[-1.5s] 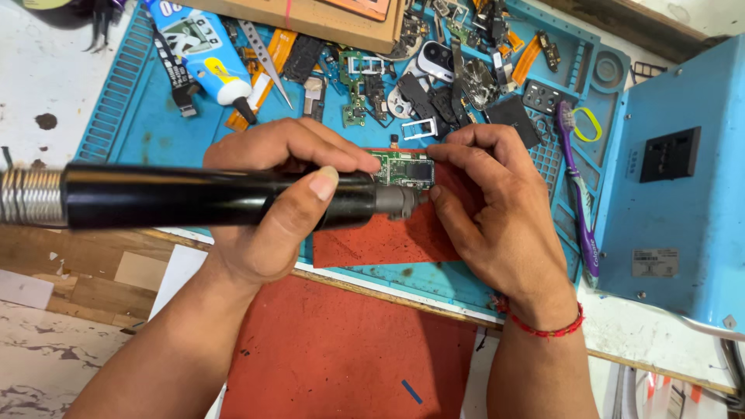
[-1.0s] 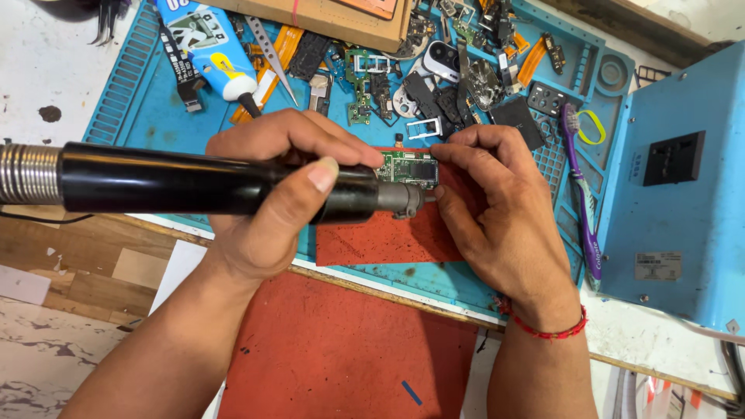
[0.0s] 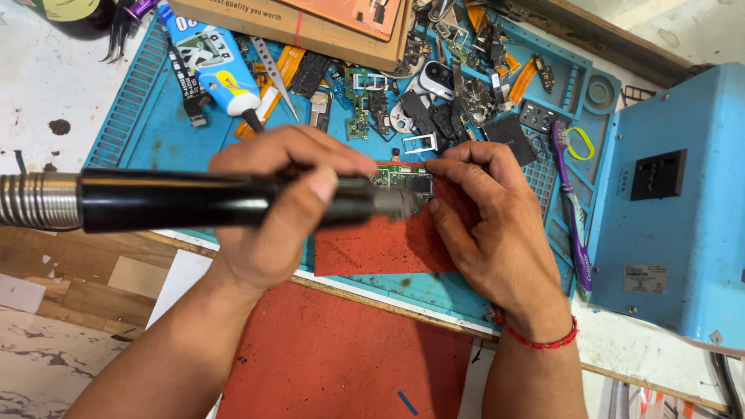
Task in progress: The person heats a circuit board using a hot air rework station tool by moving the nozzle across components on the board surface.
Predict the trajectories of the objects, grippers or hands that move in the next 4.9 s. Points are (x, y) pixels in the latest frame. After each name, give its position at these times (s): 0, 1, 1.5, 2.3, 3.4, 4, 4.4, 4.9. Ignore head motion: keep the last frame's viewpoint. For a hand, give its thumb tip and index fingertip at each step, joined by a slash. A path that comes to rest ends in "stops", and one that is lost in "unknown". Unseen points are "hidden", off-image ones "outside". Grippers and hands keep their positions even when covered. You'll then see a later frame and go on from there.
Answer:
left hand: (322, 169)/(337, 170) (319, 169)/(334, 171) (306, 161)/(325, 171) (314, 165)/(327, 166) (324, 165)/(330, 157) (317, 176)/(326, 176) (306, 167)/(322, 167) (317, 170)/(330, 169)

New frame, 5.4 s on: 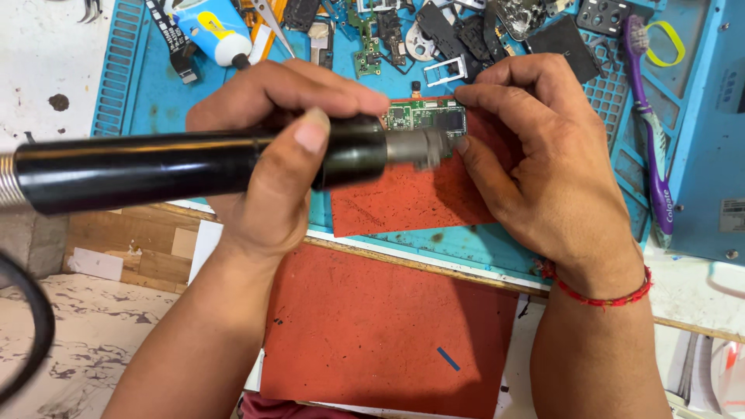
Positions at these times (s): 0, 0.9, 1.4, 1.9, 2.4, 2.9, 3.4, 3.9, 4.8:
black hot air gun: (215, 165) (219, 171) (217, 171) (204, 162) (206, 150) (203, 146) (196, 149) (200, 171) (169, 152)
green circuit board with large black chip: (424, 122) (426, 126) (426, 129) (423, 131) (419, 137) (419, 137) (417, 135) (425, 115) (412, 134)
left hand: (311, 113)/(335, 112) (316, 122)/(334, 117) (320, 124)/(345, 123) (303, 104)/(326, 110) (307, 98)/(330, 96) (309, 98)/(330, 102) (286, 101)/(312, 99) (286, 119)/(316, 120) (252, 112)/(300, 127)
right hand: (467, 142)/(461, 95) (470, 140)/(458, 91) (468, 144)/(460, 94) (466, 143)/(457, 94) (466, 151)/(457, 99) (462, 146)/(460, 98) (464, 141)/(461, 94) (440, 167)/(479, 124) (440, 187)/(430, 77)

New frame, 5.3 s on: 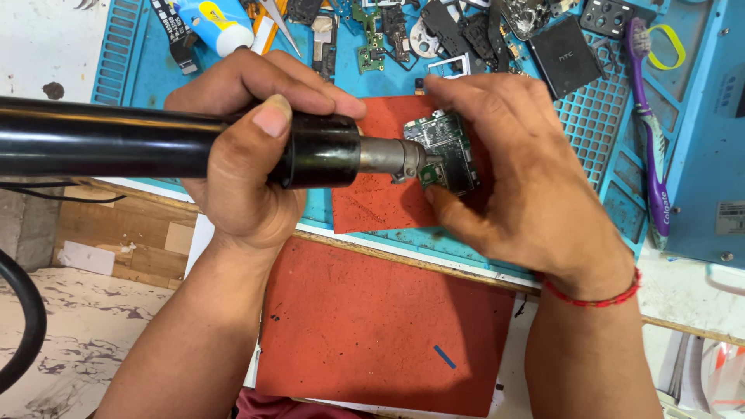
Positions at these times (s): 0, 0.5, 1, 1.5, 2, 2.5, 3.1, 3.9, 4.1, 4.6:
black hot air gun: (180, 144) (202, 161) (215, 164) (210, 162) (207, 162) (215, 161) (218, 171) (208, 151) stops
green circuit board with large black chip: (442, 151) (439, 141) (437, 130) stops
left hand: (269, 115)/(312, 123) (312, 123)/(340, 130) (325, 130)/(349, 131) (316, 116)/(336, 128) (311, 119)/(333, 113) (316, 123)/(341, 125) (324, 134)/(350, 127) (309, 113)/(335, 120) (310, 110)/(334, 109) (309, 109)/(336, 115)
right hand: (437, 192)/(430, 81) (464, 197)/(458, 92) (465, 180)/(465, 70) (467, 179)/(470, 69) (470, 175)/(472, 68) (471, 172)/(469, 70) stops

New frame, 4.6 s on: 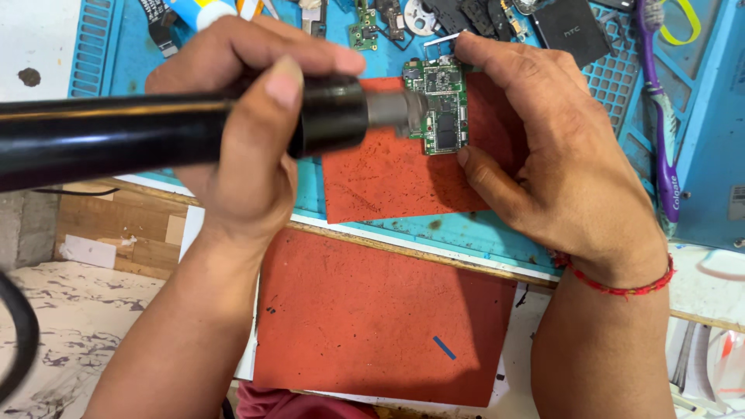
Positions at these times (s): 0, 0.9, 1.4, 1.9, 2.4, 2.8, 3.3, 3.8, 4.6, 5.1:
black hot air gun: (186, 130) (184, 138) (182, 150) (176, 142) (184, 136) (210, 135) (205, 150) (212, 151) (216, 162) (213, 152)
green circuit board with large black chip: (438, 106) (435, 119) (424, 139) (425, 129) (427, 123) (426, 131) (427, 128) (429, 124) (433, 116) (429, 112)
left hand: (294, 84)/(326, 94) (279, 82)/(314, 91) (291, 102)/(322, 96) (286, 91)/(317, 99) (293, 87)/(324, 88) (321, 84)/(341, 88) (312, 97)/(339, 87) (320, 103)/(340, 98) (333, 114)/(353, 102) (303, 80)/(327, 82)
right hand: (474, 157)/(469, 48) (450, 188)/(462, 50) (461, 168)/(452, 55) (476, 133)/(482, 31) (475, 131)/(485, 42) (478, 130)/(485, 48) (475, 131)/(483, 48) (479, 128)/(483, 36) (481, 127)/(483, 35) (477, 125)/(481, 42)

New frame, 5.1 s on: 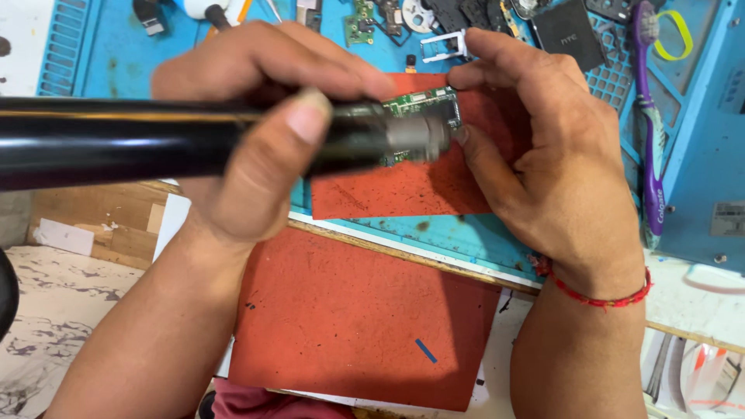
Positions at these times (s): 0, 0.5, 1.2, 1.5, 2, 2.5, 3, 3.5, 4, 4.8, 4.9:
black hot air gun: (192, 139) (175, 140) (187, 154) (187, 152) (187, 139) (176, 132) (171, 116) (164, 121) (182, 129) (166, 115) (161, 111)
green circuit board with large black chip: (423, 112) (422, 114) (424, 112) (424, 110) (424, 111) (418, 126) (418, 132) (416, 125) stops
left hand: (291, 68)/(318, 73) (307, 89)/(330, 87) (325, 100)/(341, 84) (320, 103)/(338, 91) (313, 92)/(332, 87) (296, 72)/(326, 80) (280, 64)/(323, 76) (298, 69)/(327, 74) (291, 77)/(325, 75) (281, 59)/(311, 65) (285, 57)/(314, 68)

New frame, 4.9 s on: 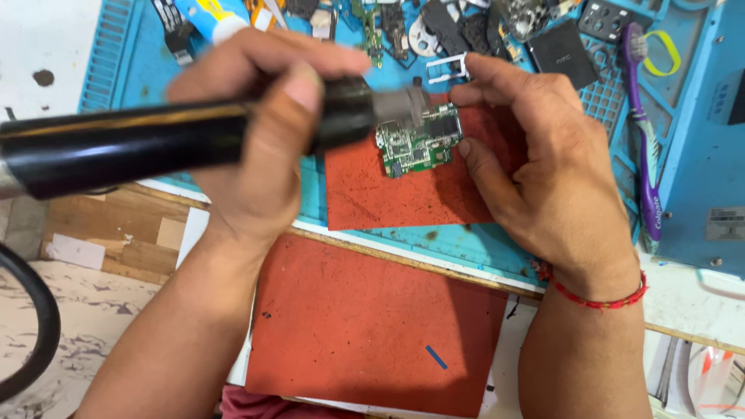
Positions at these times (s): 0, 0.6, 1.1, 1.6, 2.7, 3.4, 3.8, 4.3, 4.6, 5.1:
black hot air gun: (198, 136) (202, 137) (213, 142) (214, 141) (206, 140) (208, 136) (204, 144) (203, 136) (193, 130) (203, 144)
left hand: (309, 87)/(331, 93) (312, 78)/(330, 76) (333, 98)/(348, 96) (330, 100)/(350, 98) (324, 101)/(348, 97) (324, 94)/(346, 97) (318, 94)/(341, 92) (318, 94)/(341, 93) (302, 85)/(328, 90) (319, 95)/(337, 94)

